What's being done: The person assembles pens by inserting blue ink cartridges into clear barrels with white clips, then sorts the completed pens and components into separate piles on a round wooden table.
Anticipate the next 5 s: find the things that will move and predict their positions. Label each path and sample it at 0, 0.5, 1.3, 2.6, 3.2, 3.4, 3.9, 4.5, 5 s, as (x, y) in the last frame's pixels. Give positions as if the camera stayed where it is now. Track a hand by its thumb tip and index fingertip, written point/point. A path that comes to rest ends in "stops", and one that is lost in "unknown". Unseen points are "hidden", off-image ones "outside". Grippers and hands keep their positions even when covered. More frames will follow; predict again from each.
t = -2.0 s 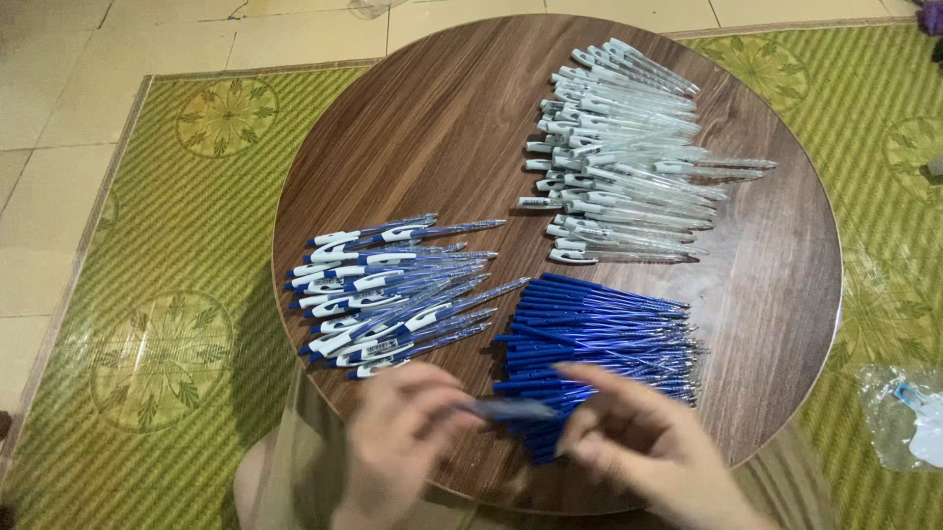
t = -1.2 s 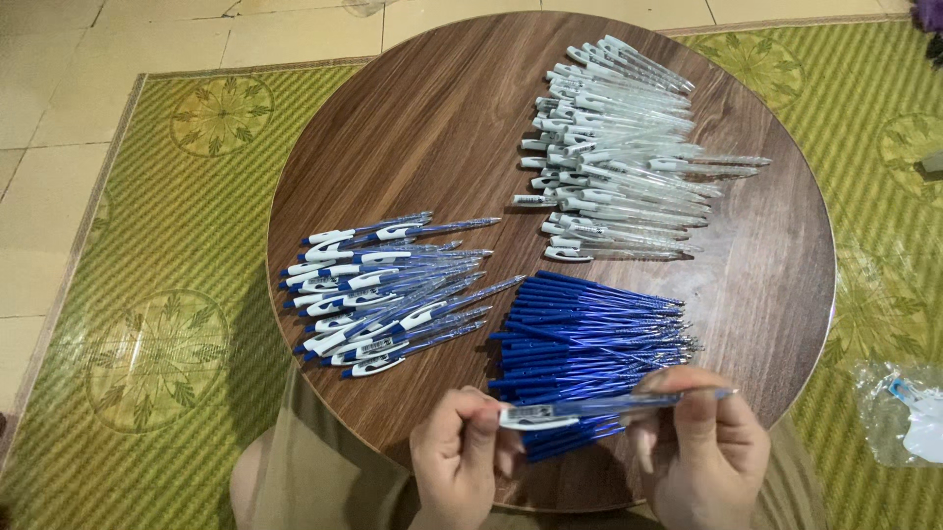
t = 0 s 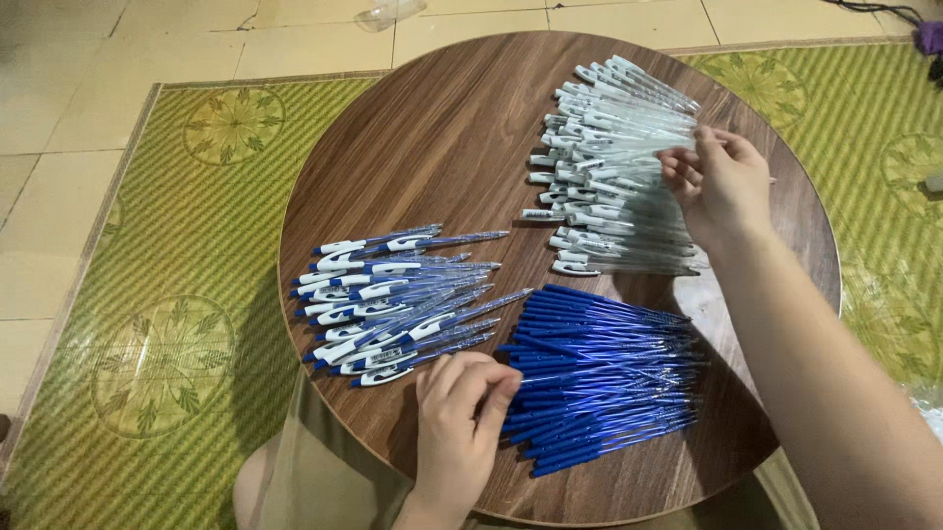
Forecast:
clear pen barrel with white clip: (427, 358) (427, 358) (544, 404) (624, 411) (758, 391) (824, 353) (672, 154) hidden hidden
blue ink refill: hidden hidden hidden hidden (561, 397) (562, 390) (578, 387) hidden hidden
left hand: (516, 381)/(516, 382) (426, 368)/(414, 350) (494, 417)/(485, 398) (491, 401)/(505, 417) (452, 383)/(481, 416) (449, 378)/(478, 410) (525, 396)/(520, 397) (419, 377)/(396, 369) (399, 378)/(392, 376)
right hand: (703, 127)/(702, 135) (716, 179)/(715, 141) (596, 435)/(572, 354) (710, 420)/(669, 406) (880, 399)/(815, 386) outside/(941, 334) (720, 130)/(726, 132) (716, 246)/(699, 209) (575, 469)/(581, 473)

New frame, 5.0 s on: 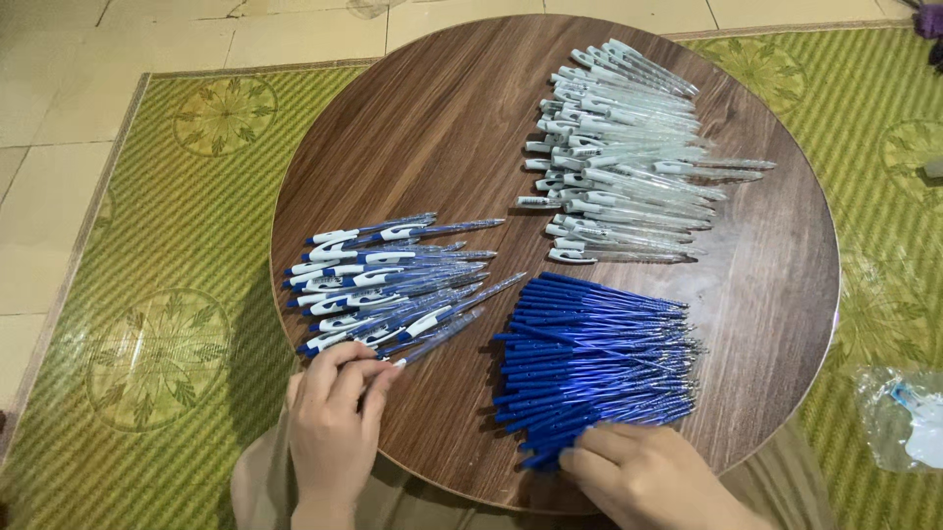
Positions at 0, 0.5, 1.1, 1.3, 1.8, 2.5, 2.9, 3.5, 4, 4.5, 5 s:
clear pen barrel with white clip: (424, 346) (449, 347) (617, 388) (606, 398) (789, 338) (667, 139) (655, 152) hidden hidden hidden hidden
blue ink refill: hidden hidden hidden hidden (539, 367) (578, 355) hidden hidden hidden hidden hidden
clear pen barrel with white clip: (466, 302) (466, 302) (466, 302) (466, 302) (466, 302) (466, 302) (466, 302) (436, 311) (601, 378) (717, 339) (685, 142)
blue ink refill: hidden hidden hidden hidden hidden hidden hidden hidden hidden (567, 369) (569, 350)
pile of blue ink refills: (594, 364) (592, 337) stops
left hand: (392, 371)/(385, 370) (409, 387)/(400, 381) (508, 417)/(515, 413) (481, 391)/(490, 408) (420, 364)/(439, 380) (511, 358)/(510, 357) (492, 363)/(480, 335) (377, 357)/(370, 350) (506, 408)/(505, 417) (467, 380)/(482, 395) (494, 359)/(496, 362)
right hand: (570, 461)/(577, 465) (554, 438)/(555, 423) (672, 370)/(646, 377) (658, 396)/(633, 386) (883, 321)/(829, 325) (721, 127)/(679, 140) (713, 123)/(683, 156) (650, 350)/(621, 342) (696, 341)/(664, 351) (840, 310)/(791, 283) (782, 132)/(763, 134)

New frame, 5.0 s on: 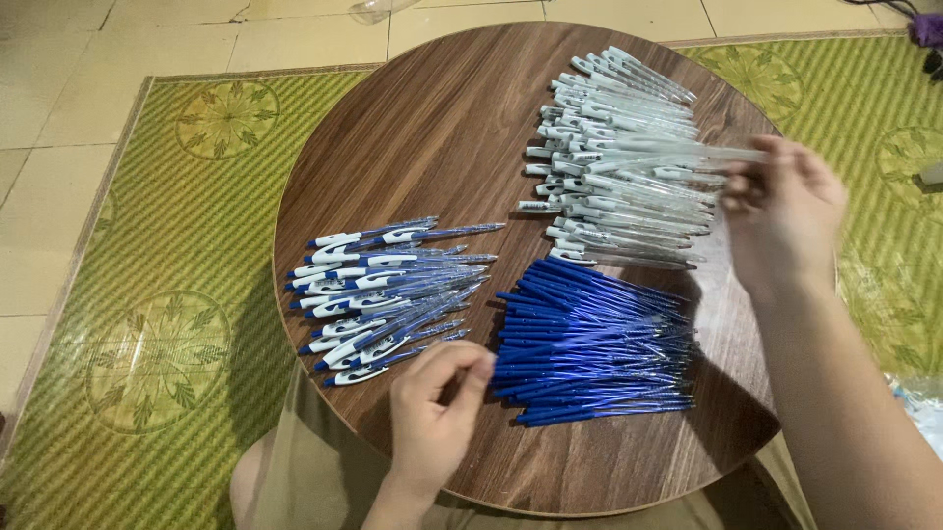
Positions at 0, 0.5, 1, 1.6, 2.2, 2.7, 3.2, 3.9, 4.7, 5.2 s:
clear pen barrel with white clip: (681, 150) (658, 154) hidden hidden hidden hidden hidden hidden hidden hidden
clear pen barrel with white clip: hidden hidden hidden hidden hidden hidden hidden hidden (548, 404) (628, 393)
left hand: (493, 362)/(495, 366) (514, 364)/(511, 343) (472, 348)/(474, 331) (470, 350)/(470, 331) (470, 347)/(472, 329) (472, 346)/(474, 329) (504, 347)/(506, 309) (534, 337)/(527, 285) (514, 412)/(510, 395) (543, 425)/(551, 412)
right hand: (775, 140)/(756, 143) (694, 161)/(707, 137) (715, 162)/(721, 151) (733, 295)/(720, 298) (723, 297)/(711, 303) (721, 295)/(710, 303) (732, 297)/(696, 280) (691, 314)/(668, 288) (606, 432)/(598, 360) (724, 355)/(674, 370)

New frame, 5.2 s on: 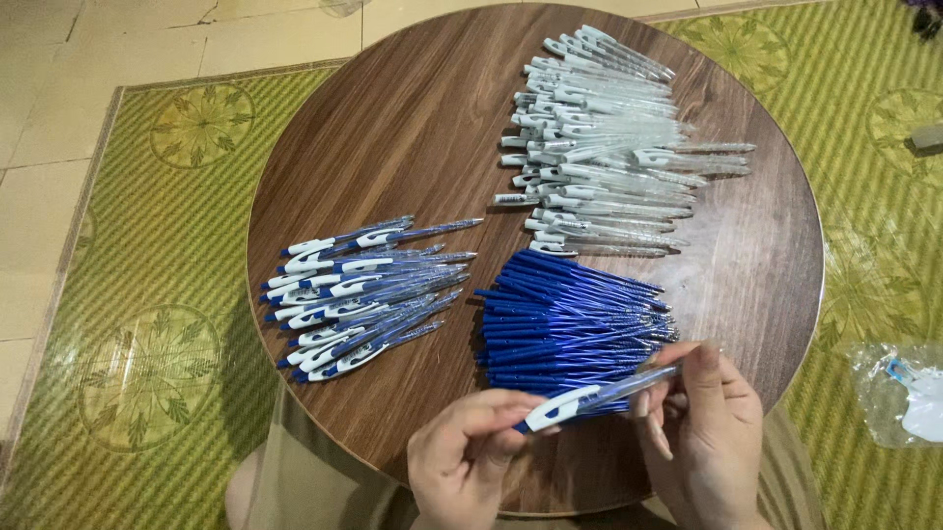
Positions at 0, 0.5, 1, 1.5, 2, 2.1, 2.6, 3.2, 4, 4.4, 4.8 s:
clear pen barrel with white clip: (607, 392) (675, 370) (762, 242) (652, 149) (659, 158) (659, 159) hidden hidden hidden hidden hidden
blue ink refill: hidden (555, 381) (462, 327) (528, 332) (554, 302) (554, 302) (554, 302) (559, 296) hidden hidden hidden
clear pen barrel with white clip: hidden hidden hidden hidden hidden hidden (413, 336) (419, 323) (563, 398) (584, 404) (587, 412)
left hand: (514, 436)/(525, 420) (454, 385)/(481, 398) (403, 364)/(425, 384) (490, 348)/(491, 338) (382, 346)/(372, 320) (359, 348)/(348, 325) (373, 359)/(362, 355) (371, 354)/(365, 352) (456, 422)/(462, 410) (454, 409)/(480, 413) (439, 410)/(458, 424)
right hand: (705, 346)/(655, 363) (766, 355)/(722, 343) (837, 234)/(847, 219) (674, 140)/(684, 120) (717, 168)/(719, 156) (731, 174)/(730, 165) (645, 314)/(636, 284) (592, 302)/(598, 304) (656, 374)/(630, 373) (690, 392)/(643, 369) (686, 415)/(649, 398)

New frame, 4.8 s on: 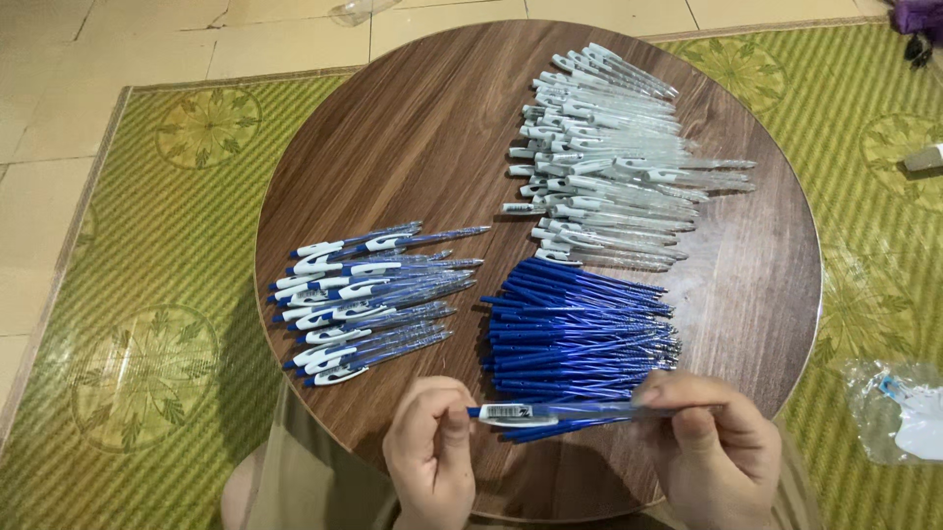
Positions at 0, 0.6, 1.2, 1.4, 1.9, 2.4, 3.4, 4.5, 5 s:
clear pen barrel with white clip: (597, 412) (593, 427) (618, 407) (614, 415) (626, 418) (718, 392) (822, 294) hidden hidden
blue ink refill: hidden hidden hidden hidden hidden (546, 413) (580, 384) hidden hidden
left hand: (454, 406)/(469, 422) (451, 396)/(476, 430) (499, 463)/(516, 425) (508, 454)/(508, 447) (479, 416)/(495, 458) (432, 404)/(457, 443) (542, 394)/(547, 392) (400, 345)/(385, 328) (379, 376)/(364, 364)
right hand: (693, 417)/(656, 401) (680, 448)/(633, 414) (724, 376)/(683, 380) (717, 372)/(671, 390) (739, 412)/(693, 400) (848, 372)/(795, 375) outside (656, 182)/(646, 174) unknown

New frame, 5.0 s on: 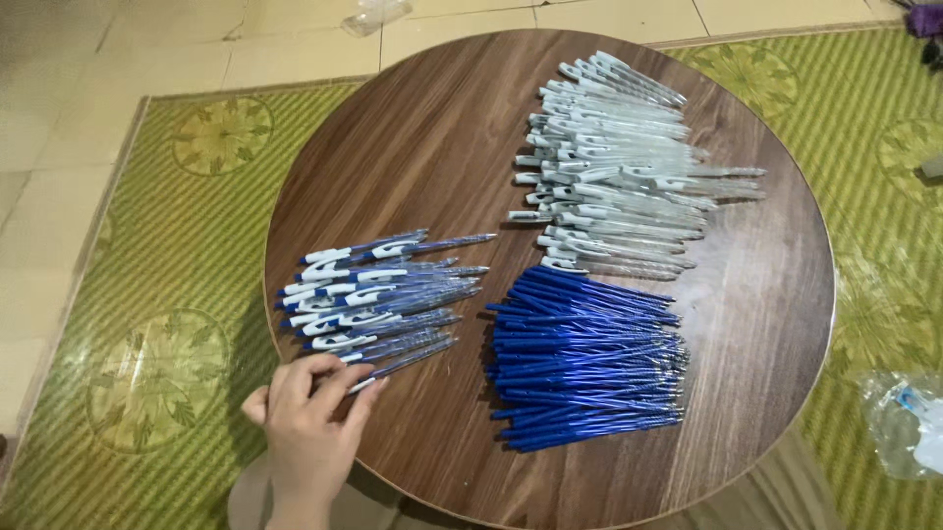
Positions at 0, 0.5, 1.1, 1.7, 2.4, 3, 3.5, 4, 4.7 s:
clear pen barrel with white clip: (398, 364) (522, 424) (607, 418) (625, 419) (827, 392) (672, 220) hidden hidden hidden
blue ink refill: hidden hidden hidden hidden (577, 404) (542, 363) (556, 358) hidden hidden
left hand: (380, 383)/(365, 372) (464, 442)/(458, 431) (493, 462)/(556, 423) (496, 429)/(515, 409) (455, 392)/(479, 426) (443, 363)/(463, 365) (489, 372)/(492, 343) (409, 315)/(399, 300) (496, 392)/(511, 379)

